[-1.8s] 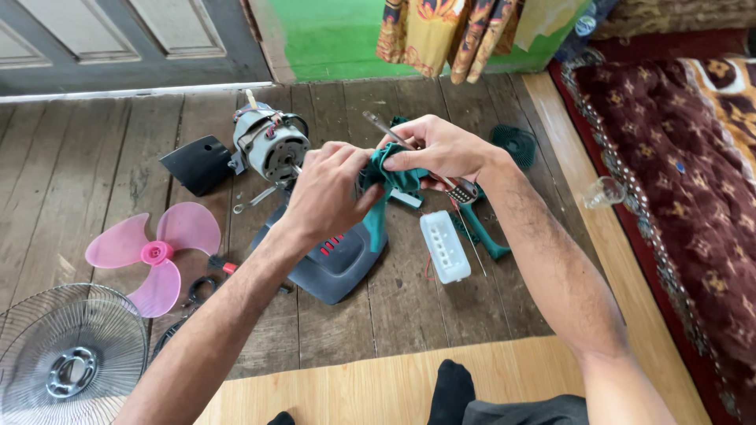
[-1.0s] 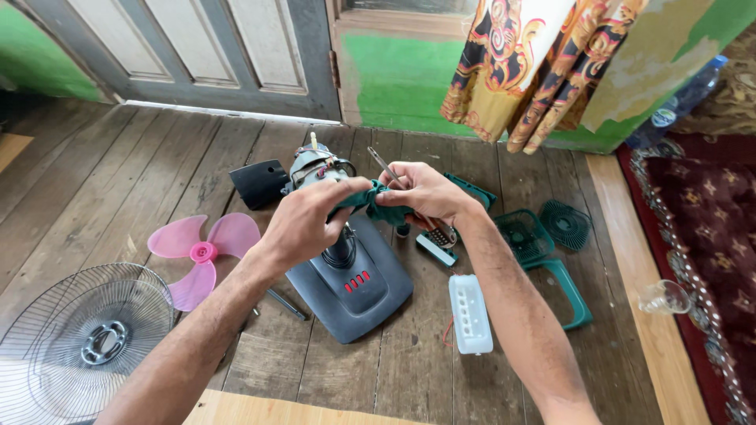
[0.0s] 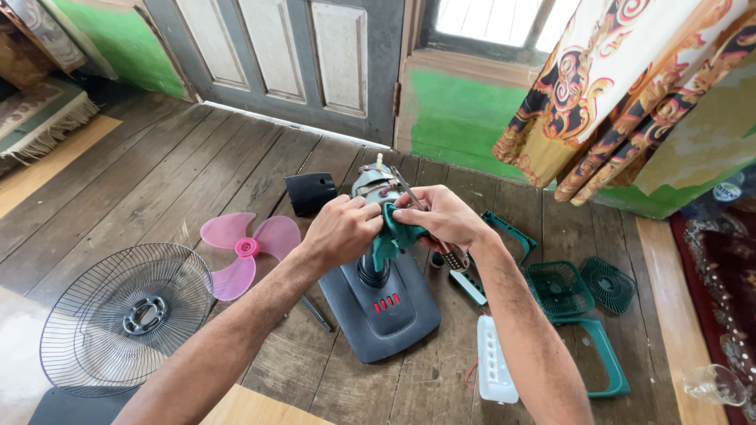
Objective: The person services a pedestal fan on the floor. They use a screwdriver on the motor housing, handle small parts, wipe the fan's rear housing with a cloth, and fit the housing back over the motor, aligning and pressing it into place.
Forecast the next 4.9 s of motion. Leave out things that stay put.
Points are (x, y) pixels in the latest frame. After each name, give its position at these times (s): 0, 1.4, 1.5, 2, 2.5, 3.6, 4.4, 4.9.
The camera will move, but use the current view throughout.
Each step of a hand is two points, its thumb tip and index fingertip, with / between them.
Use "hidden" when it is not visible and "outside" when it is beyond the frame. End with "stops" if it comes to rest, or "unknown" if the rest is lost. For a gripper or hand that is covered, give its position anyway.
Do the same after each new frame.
teal cloth: (391, 234) (243, 266) (239, 278) (202, 337) (212, 363) (221, 368) (222, 364) (190, 387)
screwdriver with patterned handle: (430, 221) (287, 293) (290, 310) (310, 366) (304, 377) (292, 365) (290, 380) (287, 382)
left hand: (375, 232)/(373, 228) (266, 244)/(273, 237) (259, 255)/(264, 248) (219, 323)/(219, 312) (228, 362)/(226, 350) (237, 376)/(238, 362) (242, 373)/(235, 359) (245, 369)/(239, 353)
right hand: (396, 215)/(397, 215) (275, 276)/(281, 272) (277, 295)/(283, 292) (306, 372)/(305, 352) (303, 382)/(304, 367) (297, 375)/(301, 363) (280, 368)/(278, 355) (277, 361)/(279, 355)

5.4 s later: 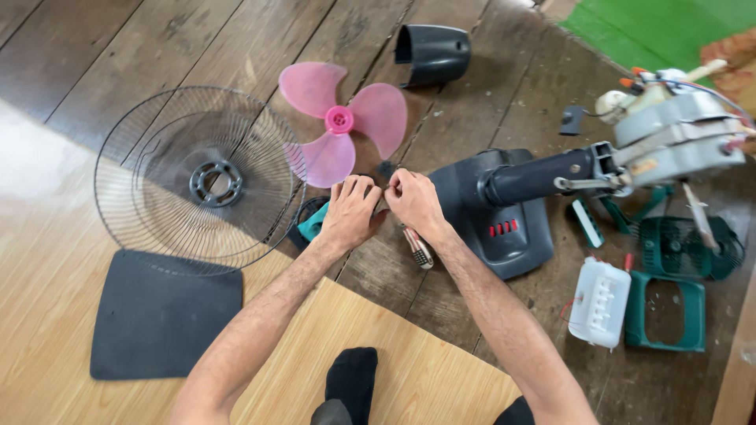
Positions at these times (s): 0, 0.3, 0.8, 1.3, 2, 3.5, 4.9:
silver fan motor head: (676, 136) (676, 136) (676, 136) (676, 136) (676, 136) (676, 136) (687, 109)
small metal bolt: hidden hidden (521, 140) (663, 105) (680, 128) hidden hidden
left hand: (383, 215)/(379, 193) (416, 193)/(413, 175) (517, 158)/(517, 146) (658, 114)/(658, 91) (668, 165)/(691, 114) (680, 134)/(686, 107) (675, 147)/(717, 86)
right hand: (389, 187)/(394, 185) (423, 165)/(429, 162) (535, 151)/(538, 139) (699, 139)/(712, 118) (703, 169)/(722, 152) (724, 167)/(729, 155) (710, 146)/(720, 107)

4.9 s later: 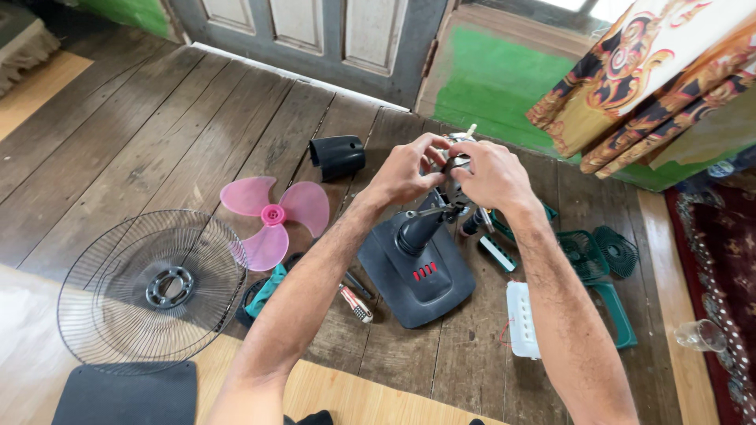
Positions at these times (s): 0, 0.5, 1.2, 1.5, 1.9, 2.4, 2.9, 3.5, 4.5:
silver fan motor head: (463, 159) (464, 165) (461, 167) (458, 163) (458, 175) (461, 183) (472, 187) stops
left hand: (443, 179)/(447, 146) (438, 177)/(444, 149) (419, 155)/(421, 146) (413, 153)/(409, 149) (416, 130)/(427, 132) (395, 134)/(403, 135) (291, 137)/(297, 141) (276, 154)/(281, 158) (302, 151)/(309, 153)
right hand: (456, 175)/(453, 155) (453, 173)/(449, 154) (453, 173)/(447, 152) (452, 173)/(444, 150) (454, 178)/(441, 158) (433, 162)/(427, 147) (308, 135)/(311, 118) (309, 161)/(338, 129) (313, 162)/(348, 131)

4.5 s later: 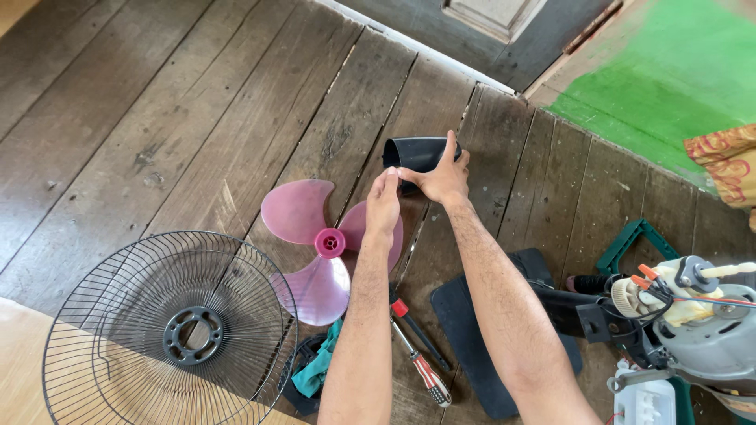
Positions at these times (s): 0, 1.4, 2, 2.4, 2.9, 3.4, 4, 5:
teal cloth: (317, 364) (317, 364) (317, 364) (325, 390) (324, 357) (425, 260) outside outside
black rear motor housing: (419, 159) (418, 144) (327, 256) (275, 328) (267, 316) (418, 252) outside outside
left hand: (392, 167)/(398, 164) (357, 145)/(405, 148) (296, 266)/(324, 240) (237, 347)/(270, 324) (224, 336)/(264, 320) (398, 304)/(434, 305) outside unknown
right hand: (398, 176)/(456, 131) (403, 229)/(474, 69) (392, 359)/(409, 273) outside/(321, 395) (339, 397)/(333, 368) outside/(502, 384) unknown

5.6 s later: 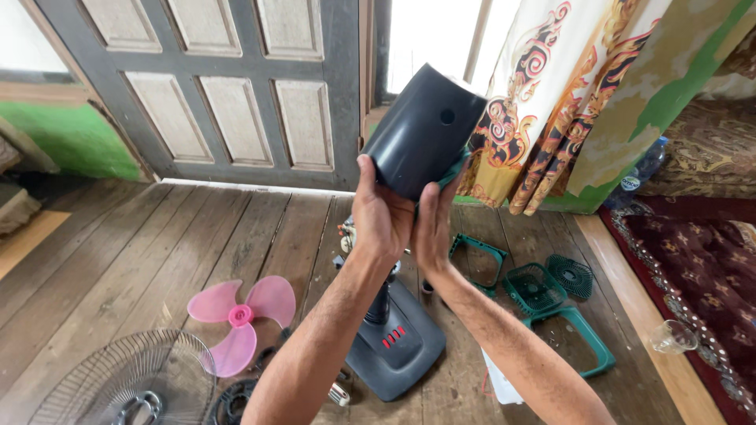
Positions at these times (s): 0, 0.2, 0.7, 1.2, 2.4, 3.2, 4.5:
teal cloth: (455, 171) (510, 191) (574, 193) (633, 195) (523, 247) (526, 269) (509, 276)
black rear motor housing: (423, 132) (481, 144) (535, 190) (566, 222) (510, 275) (535, 309) (527, 315)
left hand: (357, 160)/(391, 146) (415, 174)/(445, 162) (475, 215)/(507, 208) (551, 235)/(509, 210) (531, 299)/(494, 240) (546, 334)/(543, 279) (531, 338)/(556, 321)
right hand: (437, 190)/(466, 161) (524, 172)/(508, 152) (606, 169)/(567, 164) (614, 192)/(601, 205) (517, 253)/(503, 236) (520, 265)/(509, 268) (501, 277)/(495, 278)

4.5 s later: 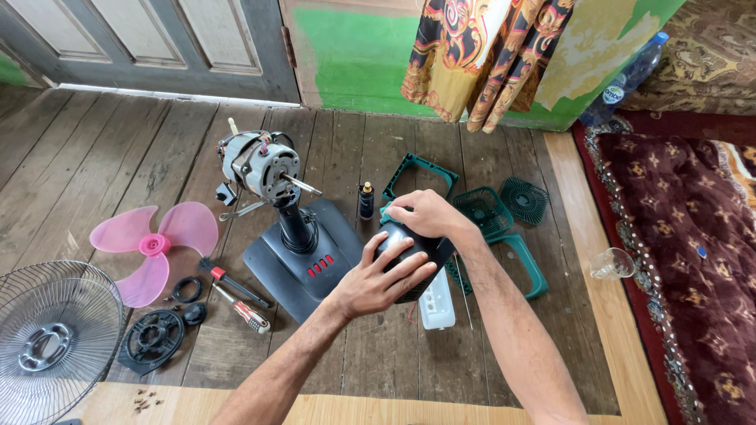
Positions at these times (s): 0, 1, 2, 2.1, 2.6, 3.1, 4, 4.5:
teal cloth: (387, 213) (464, 155) (436, 144) (439, 145) (448, 144) (462, 126) (473, 140) (468, 163)
black rear motor housing: (410, 255) (446, 212) (397, 151) (402, 155) (409, 155) (404, 158) (417, 149) (414, 148)
left hand: (407, 281)/(431, 264) (445, 248)/(455, 201) (417, 191)/(364, 119) (423, 197)/(372, 125) (436, 199)/(372, 117) (419, 173)/(360, 136) (384, 160)/(376, 153) (377, 172)/(379, 161)
right hand: (391, 211)/(390, 211) (473, 169)/(460, 154) (426, 180)/(420, 145) (432, 174)/(429, 139) (443, 177)/(432, 143) (446, 171)/(455, 126) (430, 172)/(480, 138) (442, 158)/(451, 135)

